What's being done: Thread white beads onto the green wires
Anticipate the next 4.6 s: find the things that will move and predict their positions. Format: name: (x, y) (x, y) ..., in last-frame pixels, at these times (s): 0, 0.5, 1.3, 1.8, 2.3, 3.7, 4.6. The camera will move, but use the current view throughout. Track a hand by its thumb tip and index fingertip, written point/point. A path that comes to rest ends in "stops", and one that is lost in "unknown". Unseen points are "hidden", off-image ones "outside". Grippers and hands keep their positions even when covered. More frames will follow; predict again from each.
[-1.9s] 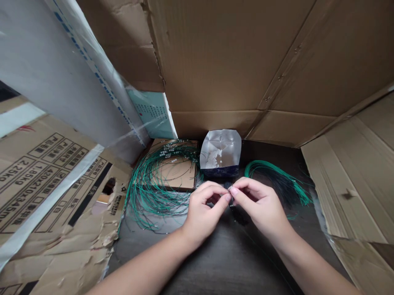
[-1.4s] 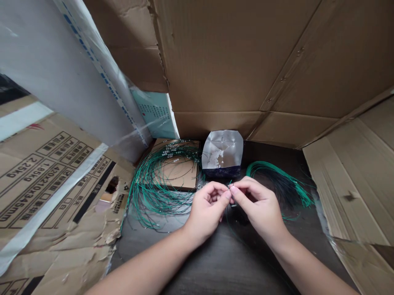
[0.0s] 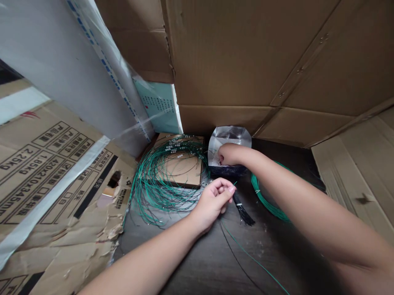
green and black wire pair: (235, 241) (234, 238) (236, 231) (235, 231) stops
small white bead: hidden (243, 161) (246, 191) (243, 192) hidden hidden (241, 193)
left hand: (240, 186)/(233, 190) (240, 187)/(233, 191) (245, 194)/(239, 198) (244, 195)/(242, 196) (242, 194)/(238, 197) (240, 195)/(234, 198) (243, 191)/(237, 196)
right hand: (225, 164)/(222, 164) (243, 162)/(240, 163) (246, 197)/(248, 190) (245, 196)/(244, 190) (242, 199)/(242, 184) (242, 202)/(240, 187) (243, 196)/(242, 197)

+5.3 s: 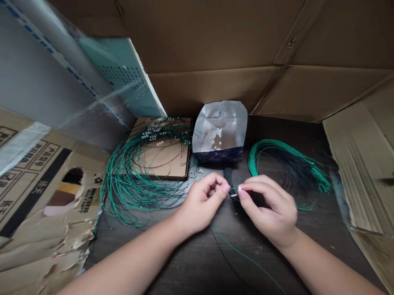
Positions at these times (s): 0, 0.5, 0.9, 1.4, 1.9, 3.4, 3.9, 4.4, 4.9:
left hand: (235, 185)/(226, 194) (232, 187)/(227, 194) (234, 190)/(230, 195) (234, 190)/(229, 196) (235, 190)/(229, 196) (239, 193)/(232, 193) (235, 189)/(231, 191) stops
right hand: (241, 189)/(239, 192) (239, 189)/(239, 191) (238, 191)/(238, 193) (238, 191)/(238, 193) (237, 192)/(236, 194) (236, 193)/(231, 194) (236, 192)/(229, 189) (235, 192)/(233, 192) (237, 191)/(236, 193)

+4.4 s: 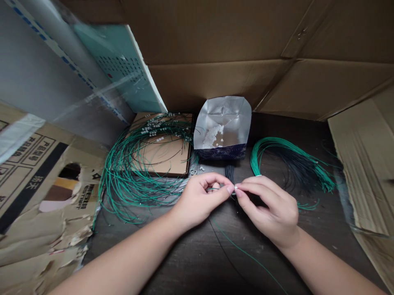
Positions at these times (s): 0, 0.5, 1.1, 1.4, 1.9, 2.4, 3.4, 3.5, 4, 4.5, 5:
right hand: (237, 190)/(235, 191) (239, 189)/(238, 191) (239, 190)/(239, 191) (238, 190)/(238, 192) (239, 190)/(237, 192) (239, 190)/(238, 195) (239, 191)/(240, 200) (239, 190)/(239, 196) (237, 190)/(234, 190) (239, 190)/(239, 194) (235, 192)/(233, 195)

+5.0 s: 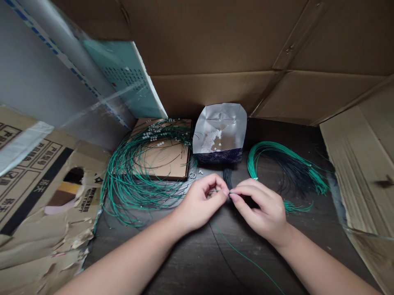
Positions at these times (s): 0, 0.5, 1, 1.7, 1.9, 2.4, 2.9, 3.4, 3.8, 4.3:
small white bead: (230, 193) (232, 193) (233, 190) (233, 186) (231, 186) (231, 189) (231, 191) stops
left hand: (232, 190)/(226, 195) (233, 192)/(232, 191) (230, 188)/(231, 186) (234, 187)/(226, 185) (232, 185)/(226, 184) (237, 189)/(228, 187) stops
right hand: (232, 194)/(231, 197) (235, 192)/(234, 195) (246, 186)/(246, 183) (238, 188)/(234, 188) (235, 190)/(232, 189) (233, 193)/(234, 186) (234, 193)/(234, 186) (235, 192)/(237, 187) (234, 195)/(236, 192) (234, 196)/(239, 198)

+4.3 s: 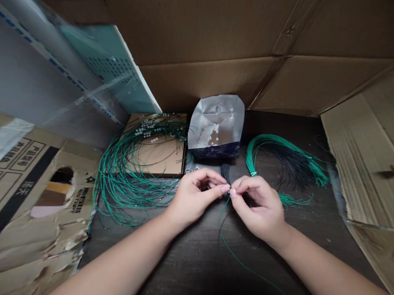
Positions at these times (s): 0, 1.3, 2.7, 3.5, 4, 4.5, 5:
green and black wire pair: (222, 234) (225, 231) (253, 256) (229, 249) (224, 248) (219, 246) (220, 242)
small white bead: (230, 188) (228, 188) (240, 225) (223, 231) (219, 232) stops
small white bead: hidden hidden hidden hidden (206, 123) (228, 175) (227, 176)
left hand: (232, 190)/(226, 185) (232, 186)/(219, 174) (224, 177)/(215, 179) (228, 180)/(217, 181) (226, 178)/(217, 181) (228, 179)/(219, 183) (231, 181)/(222, 183)
right hand: (232, 192)/(236, 194) (231, 187)/(231, 195) (245, 223)/(253, 237) (212, 149)/(208, 148) (211, 126)/(207, 129) (230, 180)/(230, 174) (227, 182)/(229, 169)

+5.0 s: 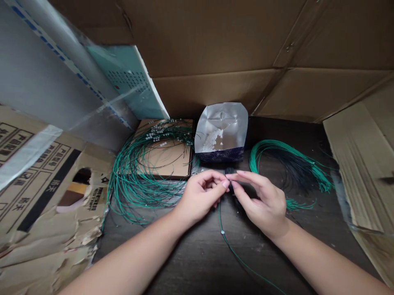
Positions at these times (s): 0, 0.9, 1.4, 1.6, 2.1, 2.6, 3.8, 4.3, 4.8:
left hand: (236, 183)/(228, 185) (236, 184)/(232, 187) (235, 185)/(232, 187) (234, 185)/(233, 187) (234, 185)/(233, 187) (233, 183)/(231, 186) (236, 183)/(231, 186) (237, 185)/(231, 187) (235, 187)/(234, 191)
right hand: (232, 184)/(235, 171) (234, 185)/(235, 180) (233, 184)/(233, 180) (233, 184)/(232, 183) (235, 183)/(232, 185) (233, 183)/(231, 184) (233, 184)/(230, 184) (231, 185)/(232, 187) (235, 185)/(235, 190)

